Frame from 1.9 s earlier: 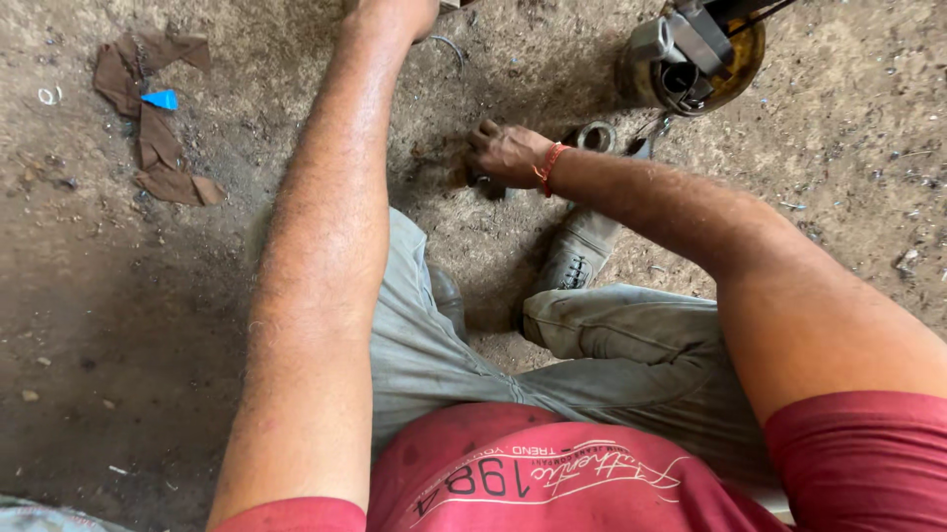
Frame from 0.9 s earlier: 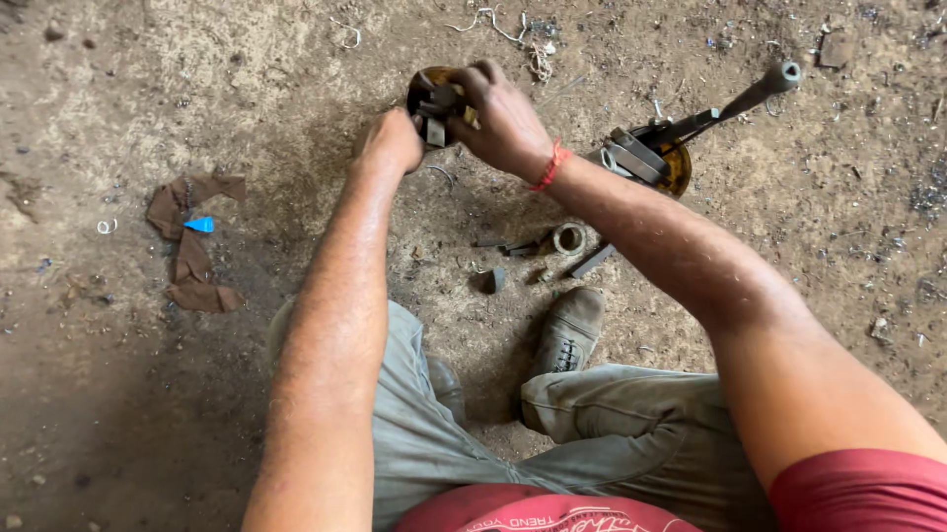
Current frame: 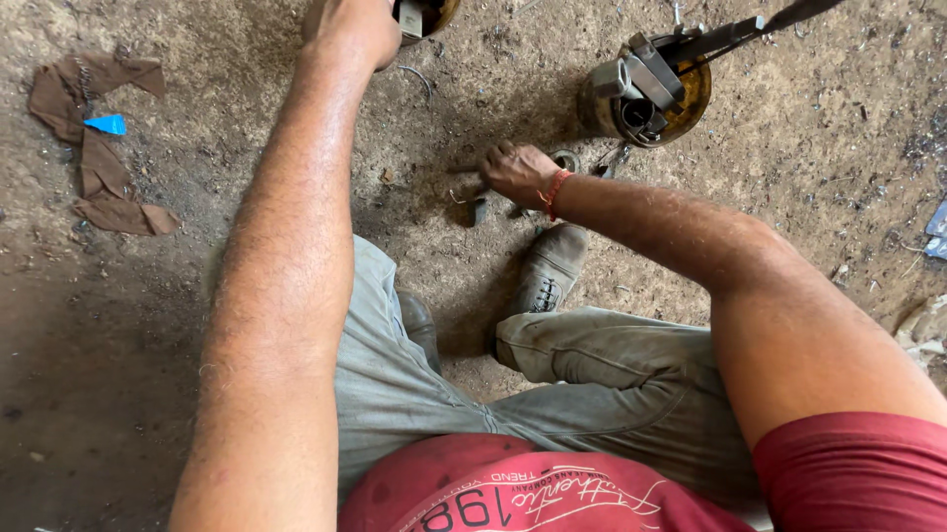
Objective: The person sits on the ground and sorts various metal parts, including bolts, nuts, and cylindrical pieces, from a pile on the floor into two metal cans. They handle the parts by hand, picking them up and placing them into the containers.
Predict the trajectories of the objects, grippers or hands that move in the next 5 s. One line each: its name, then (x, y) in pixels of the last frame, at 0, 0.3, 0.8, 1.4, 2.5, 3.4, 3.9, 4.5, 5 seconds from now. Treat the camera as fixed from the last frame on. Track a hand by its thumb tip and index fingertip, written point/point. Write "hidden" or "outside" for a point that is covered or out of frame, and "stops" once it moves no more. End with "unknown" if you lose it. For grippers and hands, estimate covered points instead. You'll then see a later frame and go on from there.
rounded steel block: (475, 211) (475, 211) (475, 211) (475, 211) (475, 211) (475, 211) (463, 196) outside outside
small dark bolt: (471, 179) (503, 166) (485, 106) outside hidden hidden hidden hidden hidden
small metal fitting: (522, 211) (522, 211) (522, 211) (522, 211) (522, 211) (471, 13) hidden hidden hidden
left hand: (379, 37)/(377, 6) (382, 38)/(375, 6) (384, 30)/(377, 9) (415, 6)/(402, 10) (387, 40)/(357, 12) (407, 17)/(394, 19) (387, 26)/(368, 25) (397, 19)/(392, 11) (390, 27)/(388, 25)
right hand: (496, 184)/(485, 155) (485, 164)/(482, 170) (459, 165)/(465, 161) outside (549, 177)/(557, 177) (459, 43)/outside (486, 202)/(455, 182) (441, 18)/outside outside

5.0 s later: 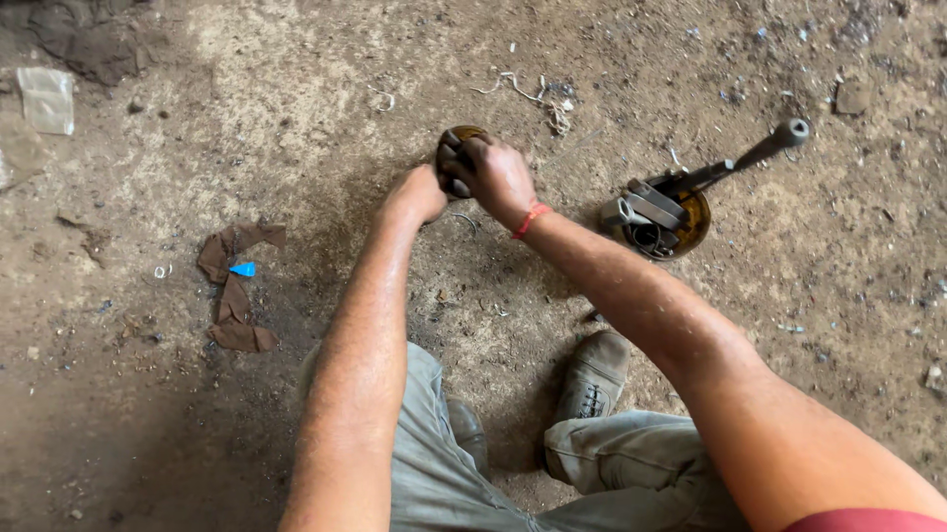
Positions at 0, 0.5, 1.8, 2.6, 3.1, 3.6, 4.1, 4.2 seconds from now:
thick metal bushing: (597, 287) (597, 287) (597, 287) (597, 287) (595, 277) (619, 296) (699, 290) (690, 284)
long flat steel bar: (613, 304) (613, 304) (474, 149) (452, 123) stops
small brass-tipped metal rod: hidden hidden hidden hidden (578, 187) (569, 183) (597, 215) (594, 216)
left hand: (442, 197)/(440, 195) (430, 202)/(422, 195) (444, 197)/(433, 192) (458, 166)/(450, 167) (584, 201)/(597, 161) (578, 199)/(593, 172) (604, 236)/(633, 183) (603, 241)/(632, 184)
right hand: (454, 172)/(465, 164) (515, 263)/(519, 258) (466, 155)/(487, 155) (610, 172)/(611, 164) (604, 300)/(590, 281) (632, 307)/(629, 303) (700, 299)/(693, 284) (694, 287)/(691, 272)

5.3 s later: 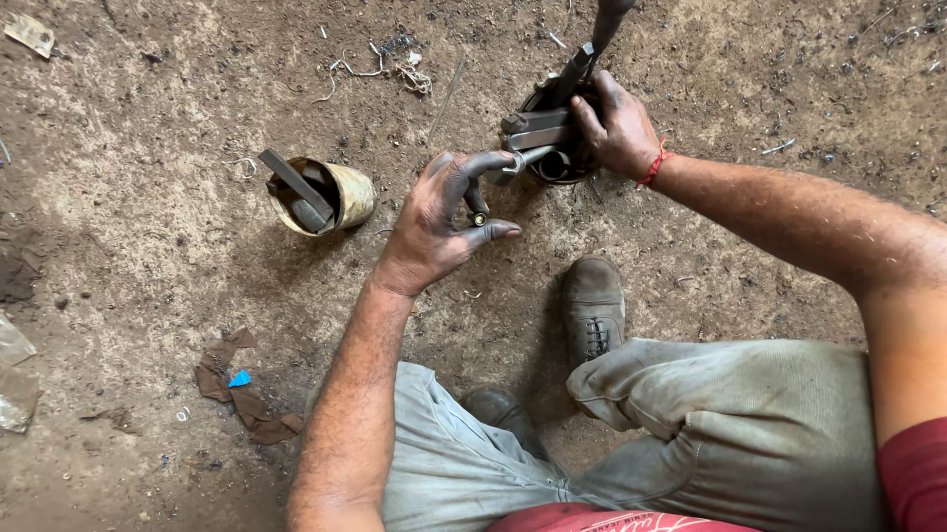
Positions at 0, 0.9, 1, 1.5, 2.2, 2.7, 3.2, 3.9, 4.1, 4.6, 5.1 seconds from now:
long metal rod tool with rounded handle: (602, 35) (602, 35) (602, 35) (650, 59) (631, 236) stops
socket wrench and flat steel bars bunch: (533, 137) (533, 137) (533, 137) (533, 137) (533, 137) (509, 157) (577, 140) (662, 266) stops
small brass-tipped metal rod: (478, 217) (457, 217) (452, 216) hidden hidden hidden hidden (468, 217) (470, 217) (468, 212) (465, 198)
slotted steel cylinder: hidden hidden hidden hidden hidden hidden hidden hidden hidden (532, 162) (545, 257)
left hand: (518, 243)/(504, 156) (503, 220)/(488, 173) (496, 221)/(484, 183) (446, 230)/(456, 211) (462, 240)/(458, 235) (470, 241)/(451, 236) (472, 235)/(463, 233) (475, 236)/(479, 203) (477, 233)/(480, 202) (479, 224)/(479, 189) (472, 207)/(481, 167)
right hand: (576, 101)/(578, 83) (575, 104)/(584, 61) (577, 106)/(585, 44) outside/(629, 26) (589, 205)/(605, 177) (512, 150)/(489, 117) (550, 163)/(538, 114) (631, 254)/(631, 244) (593, 192)/(605, 181) (532, 176)/(534, 142) (580, 235)/(580, 234)

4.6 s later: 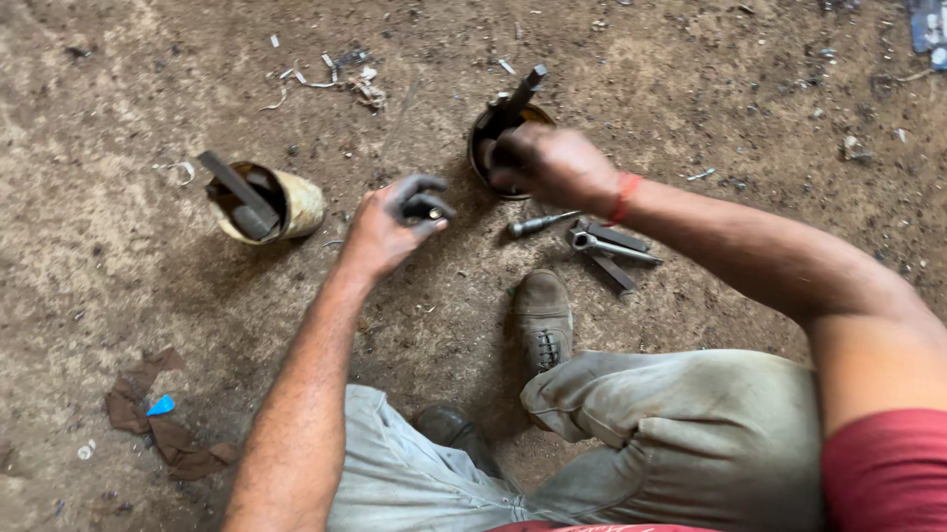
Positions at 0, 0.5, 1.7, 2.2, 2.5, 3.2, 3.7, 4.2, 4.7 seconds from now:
yellow-stained metal can: (506, 145) (506, 145) (506, 145) (506, 145) (506, 145) (525, 151) stops
small brass-tipped metal rod: (432, 213) (431, 197) (458, 216) (465, 223) (459, 224) (461, 222) (454, 218) (455, 219) (448, 220)
slotted steel cylinder: (503, 155) (502, 247) stops
left hand: (443, 225)/(444, 190) (438, 206)/(447, 167) (465, 229)/(459, 192) (467, 238)/(466, 199) (467, 240)/(466, 204) (466, 239)/(461, 197) (463, 230)/(459, 191) (458, 232)/(460, 191) (446, 232)/(457, 198)
right hand: (496, 178)/(497, 145) (538, 240)/(538, 239) (520, 221)/(531, 212) (527, 201)/(539, 201) (537, 160)/(542, 160) (548, 114)/(555, 76) (542, 118)/(547, 114) stops

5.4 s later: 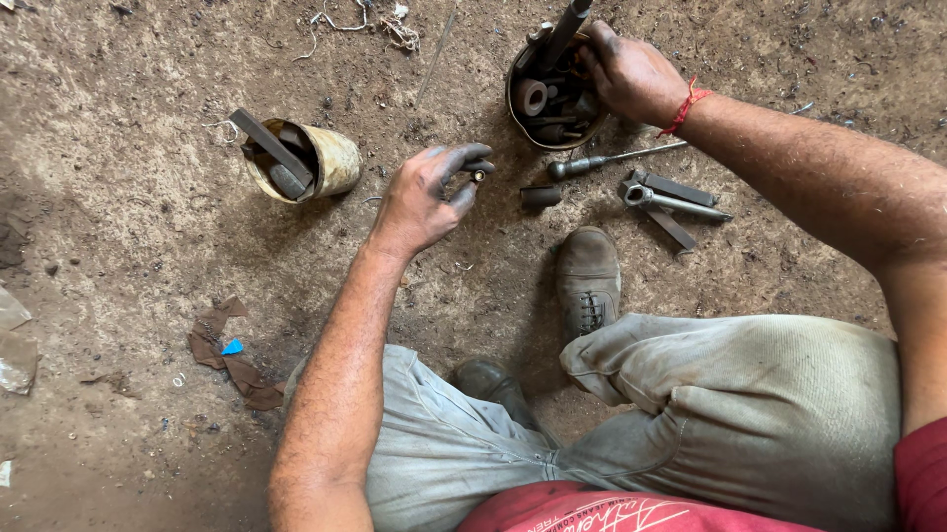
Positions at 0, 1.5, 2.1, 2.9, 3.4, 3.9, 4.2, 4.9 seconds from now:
yellow-stained metal can: (558, 98) (493, 140) (510, 159) (537, 151) (540, 150) (526, 150) (523, 159) (585, 164)
long dark steel shaft: (562, 33) (438, 173) (441, 175) (439, 186) (438, 187) (438, 185) (435, 186) (432, 181)
heap of bolts and metal parts: (550, 111) (453, 160) (467, 175) (482, 182) (483, 182) (481, 178) (474, 183) (505, 139)
left hand: (475, 190)/(486, 153) (400, 233)/(408, 223) (405, 233)/(407, 222) (402, 236)/(408, 221) (412, 231)/(411, 225) (416, 230)/(415, 225) (419, 229)/(413, 231) (436, 221)/(439, 209)
right hand: (586, 54)/(593, 46) (535, 179)/(458, 100) (552, 200)/(492, 114) (574, 190)/(528, 102) (556, 179)/(521, 144) (548, 187)/(491, 111) (551, 160)/(498, 122) (606, 216)/(586, 102)

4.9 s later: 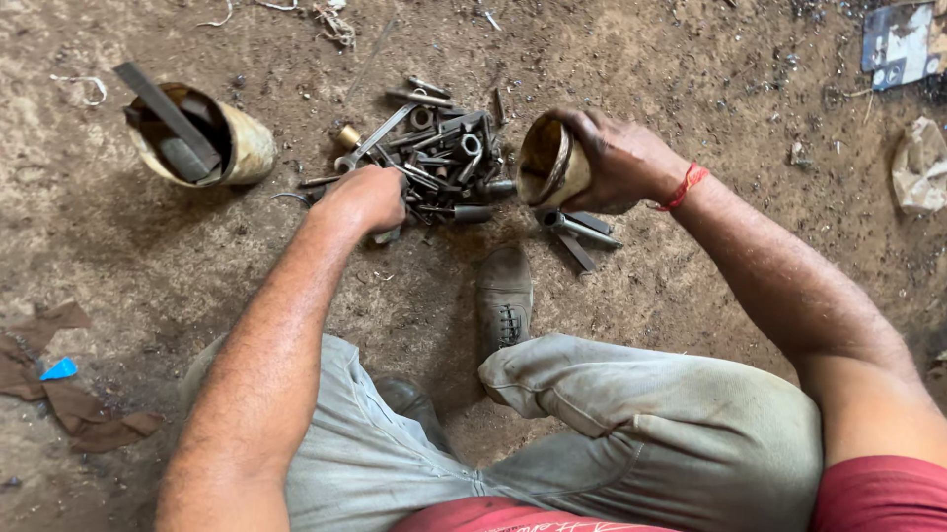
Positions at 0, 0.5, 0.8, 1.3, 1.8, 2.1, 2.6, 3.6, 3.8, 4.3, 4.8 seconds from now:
yellow-stained metal can: (559, 163) (534, 203) (517, 211) (485, 235) (486, 240) (472, 239) (400, 232) (394, 232) stops
left hand: (387, 213)/(389, 202) (502, 180)/(482, 174) (483, 191)/(457, 194) (461, 219)/(435, 215) (462, 228)/(436, 221) (436, 227)/(414, 224) (361, 233)/(337, 220) (371, 223)/(331, 222) (372, 225)/(330, 223) (368, 227)/(329, 226) (364, 223)/(329, 227)
right hand: (561, 218)/(552, 113) (553, 257)/(557, 158) (549, 257)/(547, 165) (542, 241)/(520, 196) (546, 241)/(521, 202) (546, 235)/(520, 200) (535, 222)/(528, 214) stops

